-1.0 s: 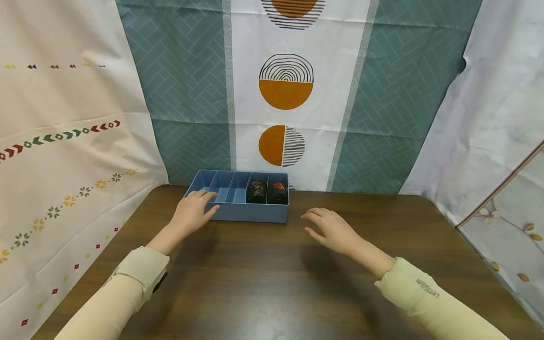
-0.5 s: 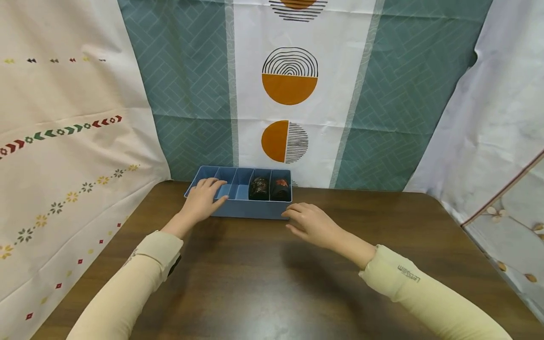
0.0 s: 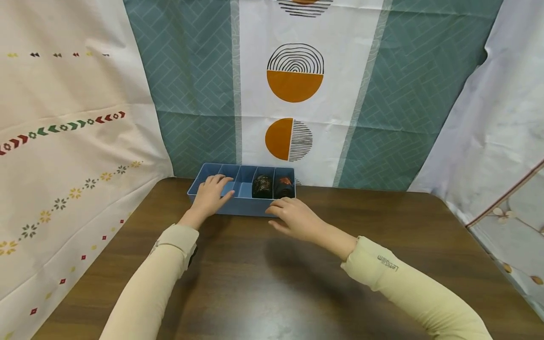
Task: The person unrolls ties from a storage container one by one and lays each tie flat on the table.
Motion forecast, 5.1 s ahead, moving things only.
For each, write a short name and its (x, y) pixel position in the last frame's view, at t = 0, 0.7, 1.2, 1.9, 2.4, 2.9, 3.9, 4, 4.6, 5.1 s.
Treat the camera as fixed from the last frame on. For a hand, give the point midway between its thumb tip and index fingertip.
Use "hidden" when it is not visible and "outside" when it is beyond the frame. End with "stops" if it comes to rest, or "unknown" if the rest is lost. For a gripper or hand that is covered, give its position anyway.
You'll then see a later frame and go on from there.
right hand: (265, 219) (260, 209) (257, 197) (253, 187) (252, 189) (253, 189) stops

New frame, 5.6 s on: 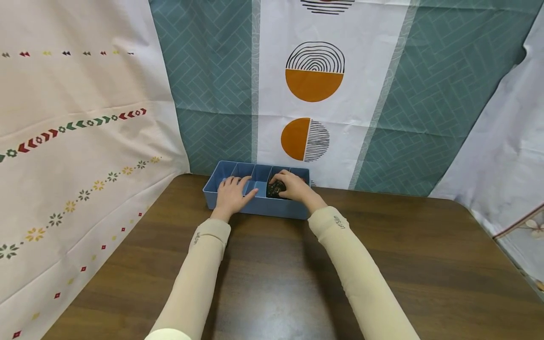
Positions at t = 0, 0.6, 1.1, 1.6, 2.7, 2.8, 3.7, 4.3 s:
dark floral patterned tie: (276, 188) (276, 188) (278, 187) (281, 185) (298, 201) (300, 204) (313, 225) (315, 231)
right hand: (272, 190) (272, 190) (273, 188) (276, 184) (295, 202) (297, 205) (312, 224) (313, 231)

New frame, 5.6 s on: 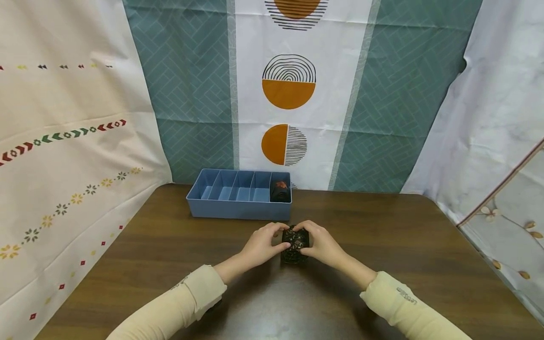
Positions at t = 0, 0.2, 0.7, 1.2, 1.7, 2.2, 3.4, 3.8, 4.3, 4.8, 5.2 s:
left hand: (287, 237) (287, 238) (286, 238) (282, 240) (276, 248) (273, 252) (282, 254) stops
right hand: (294, 241) (293, 242) (293, 243) (296, 244) (297, 244) (295, 245) (300, 246) (300, 247) (303, 247) (310, 246) (314, 245)

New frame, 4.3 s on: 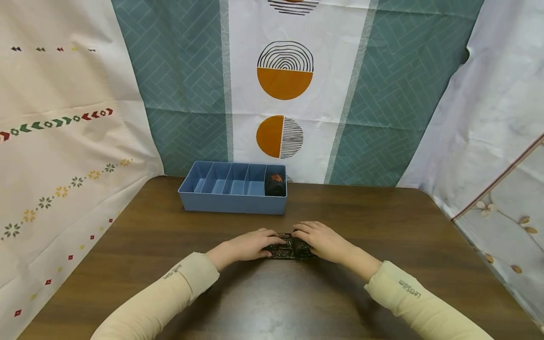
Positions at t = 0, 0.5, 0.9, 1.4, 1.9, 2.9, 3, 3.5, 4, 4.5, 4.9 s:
left hand: (276, 251) (277, 250) (274, 251) (267, 253) (265, 251) (285, 250) (287, 250) stops
right hand: (298, 242) (305, 242) (309, 241) (309, 244) (310, 245) (309, 245) (308, 245) (311, 248) (313, 248) (319, 249) (322, 248)

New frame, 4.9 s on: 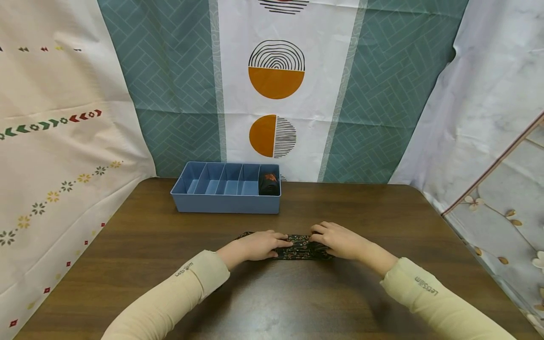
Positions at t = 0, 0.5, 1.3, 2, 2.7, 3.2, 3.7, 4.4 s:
dark floral patterned tie: (286, 248) (286, 248) (285, 247) (283, 246) (280, 245) (276, 245) stops
left hand: (283, 252) (283, 251) (282, 251) (273, 250) (268, 249) (261, 249) (258, 249) (294, 252)

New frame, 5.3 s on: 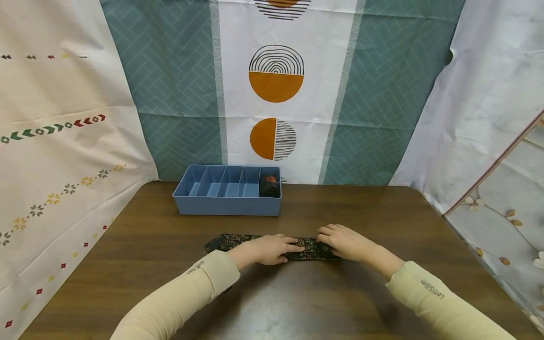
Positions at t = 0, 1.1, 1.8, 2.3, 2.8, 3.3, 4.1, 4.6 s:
dark floral patterned tie: (274, 247) (271, 248) (269, 246) (266, 246) (263, 245) stops
left hand: (294, 256) (287, 256) (282, 256) (276, 255) (272, 255) (268, 254) stops

